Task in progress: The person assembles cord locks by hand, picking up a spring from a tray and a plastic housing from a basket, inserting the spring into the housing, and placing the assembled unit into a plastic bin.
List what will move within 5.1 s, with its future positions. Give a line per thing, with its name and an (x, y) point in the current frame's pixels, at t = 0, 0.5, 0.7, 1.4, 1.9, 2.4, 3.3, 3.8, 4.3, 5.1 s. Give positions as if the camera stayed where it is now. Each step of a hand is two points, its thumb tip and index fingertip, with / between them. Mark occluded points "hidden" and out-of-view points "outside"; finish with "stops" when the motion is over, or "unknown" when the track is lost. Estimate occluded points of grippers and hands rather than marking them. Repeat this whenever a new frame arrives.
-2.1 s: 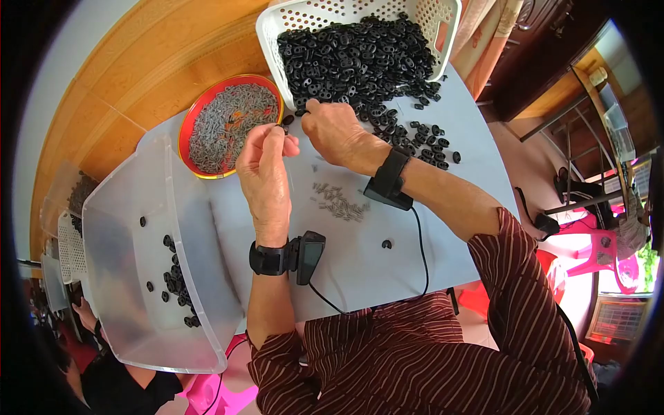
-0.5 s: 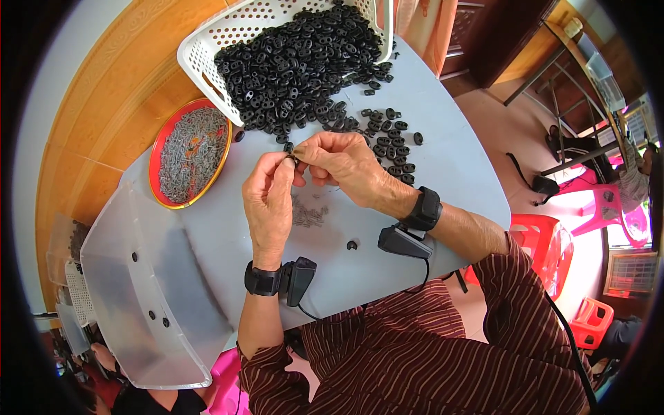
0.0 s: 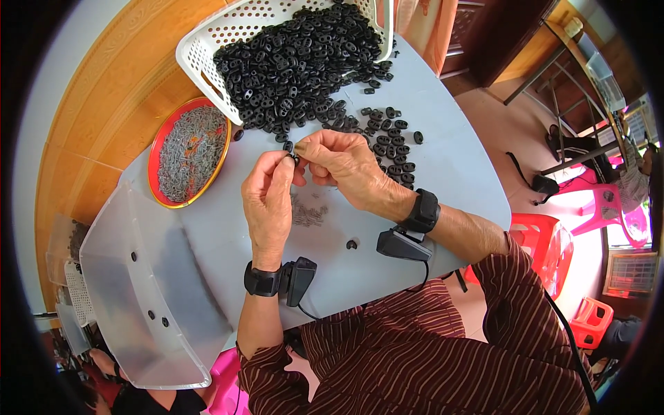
black plastic cord lock plunger: (294, 158) (295, 158) (293, 159) (297, 158) (291, 155) (318, 123) (308, 159) (304, 175) (306, 177) hidden
black oval cord lock housing: hidden hidden hidden hidden hidden hidden (290, 159) (295, 159) (301, 167) (306, 173)
left hand: (289, 157)/(296, 159) (289, 158)/(298, 159) (289, 159)/(297, 161) (291, 158)/(300, 159) (292, 159)/(300, 161) (301, 160)/(304, 162) (281, 161)/(295, 158) (283, 162)/(294, 163) (294, 164)/(297, 173) (296, 168)/(305, 179)
right hand: (302, 146)/(307, 161) (303, 145)/(305, 160) (300, 145)/(302, 159) (302, 145)/(306, 160) (300, 148)/(304, 163) (321, 118)/(321, 131) (318, 153)/(310, 160) (316, 168)/(319, 182) (317, 173)/(320, 183) (312, 191)/(303, 166)

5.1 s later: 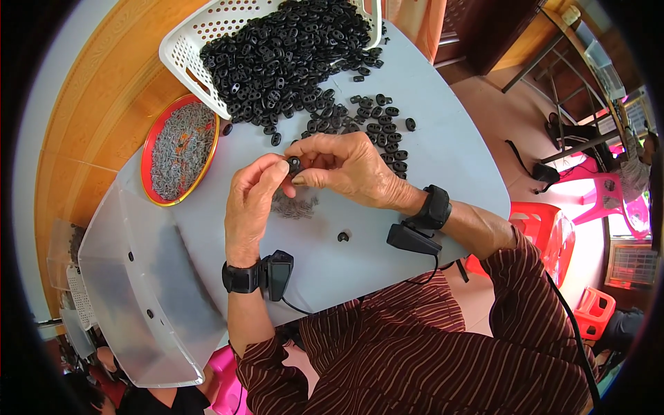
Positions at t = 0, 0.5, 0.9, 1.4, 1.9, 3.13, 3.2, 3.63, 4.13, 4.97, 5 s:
black oval cord lock housing: (294, 165) (297, 168) (299, 175) (286, 157) (292, 157) (284, 152) (284, 152) (288, 155) (293, 159) (296, 165) (296, 165)
left hand: (283, 160)/(294, 171) (284, 160)/(294, 182) (284, 165)/(297, 188) (272, 153)/(281, 176) (282, 155)/(286, 173) (272, 151)/(287, 160) (273, 152)/(286, 159) (278, 155)/(286, 166) (282, 155)/(290, 168) (284, 159)/(294, 175) (285, 159)/(296, 175)
right hand: (300, 183)/(291, 158) (303, 186)/(298, 157) (304, 191)/(298, 165) (304, 175)/(303, 151) (303, 164)/(314, 177) (306, 172)/(314, 182) (307, 170)/(313, 181) (305, 171)/(314, 182) (306, 169)/(316, 183) (302, 189)/(291, 154) (303, 188)/(291, 153)

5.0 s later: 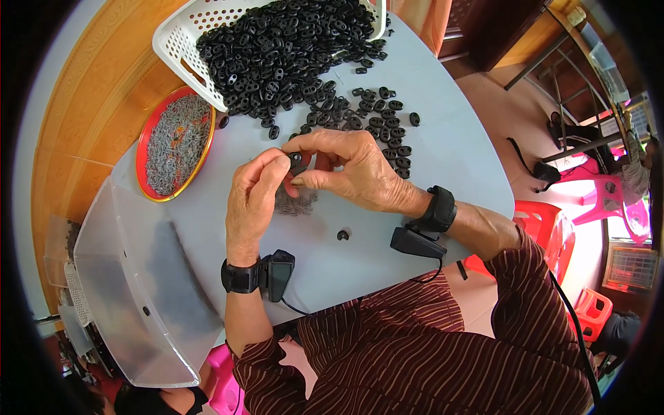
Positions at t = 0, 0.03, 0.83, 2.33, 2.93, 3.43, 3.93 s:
left hand: (282, 154)/(292, 171) (283, 154)/(294, 170) (285, 152)/(300, 169) (288, 146)/(299, 165) (297, 151)/(302, 169) (283, 151)/(291, 163) (277, 149)/(289, 162)
right hand: (300, 185)/(289, 148) (301, 184)/(289, 147) (303, 178)/(294, 149) (302, 156)/(294, 144) (306, 140)/(306, 158) (305, 151)/(297, 154) (302, 154)/(298, 156)

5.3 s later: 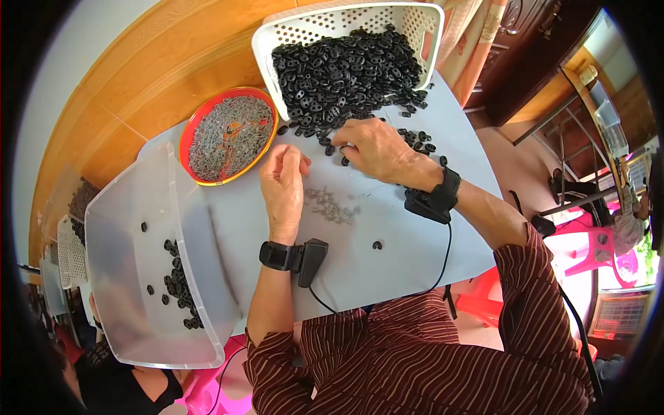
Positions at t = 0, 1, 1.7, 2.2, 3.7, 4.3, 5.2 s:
left hand: (294, 149)/(301, 160) (297, 155)/(303, 161) (298, 157)/(304, 163) (299, 156)/(305, 162) (291, 149)/(305, 155) (284, 155)/(291, 160) (278, 144)/(288, 147)
right hand: (348, 148)/(340, 144) (357, 136)/(349, 134) (365, 143)/(356, 141) (357, 165)/(349, 155) (293, 137)/(293, 134) (229, 217)/(227, 207) (351, 145)/(343, 139)

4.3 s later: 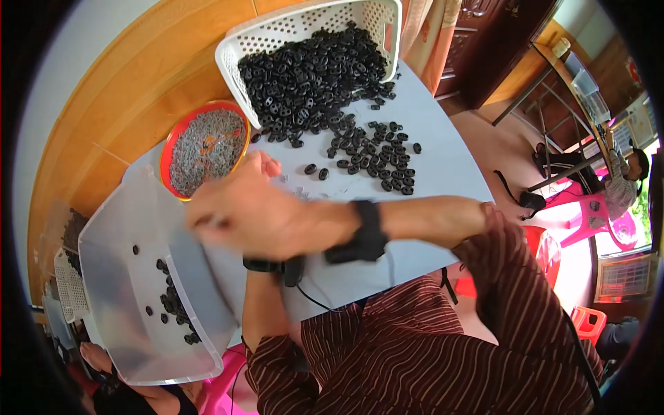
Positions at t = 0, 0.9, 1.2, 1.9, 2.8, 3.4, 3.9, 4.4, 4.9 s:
left hand: (258, 162)/(266, 166) (251, 152)/(261, 154) (253, 153)/(264, 156) (263, 156)/(273, 160) (293, 154)/(299, 157) (286, 155)/(293, 160) (286, 157)/(290, 159) stops
right hand: (212, 227)/(209, 218) (324, 144)/(315, 139) (329, 132)/(318, 131) (347, 123)/(342, 123) (300, 146)/(298, 151) (302, 158)/(295, 148) (302, 148)/(294, 140) (296, 152)/(292, 147) (297, 154)/(291, 149)

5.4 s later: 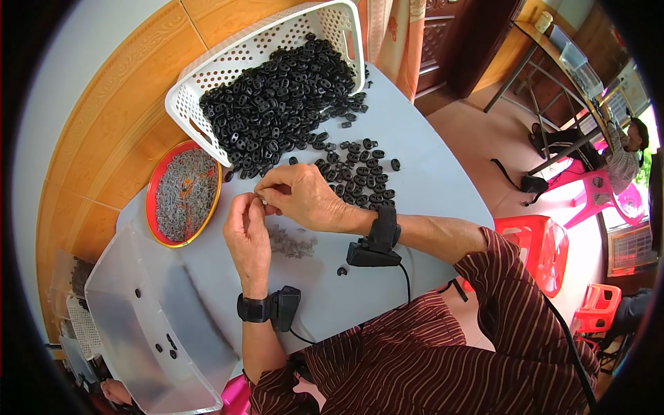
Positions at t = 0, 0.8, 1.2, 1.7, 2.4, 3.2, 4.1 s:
black plastic cord lock plunger: (260, 199) (211, 198) (213, 195) (245, 194) (284, 199) stops
left hand: (255, 198)/(261, 200) (202, 201)/(209, 196) (206, 198)/(213, 194) (236, 195)/(243, 192) (280, 202)/(284, 200) (280, 201)/(282, 202) (282, 201)/(290, 200)
right hand: (267, 191)/(263, 191) (263, 199)/(262, 198) (264, 206)/(264, 205) (278, 213)/(280, 209) (288, 191)/(289, 195) stops

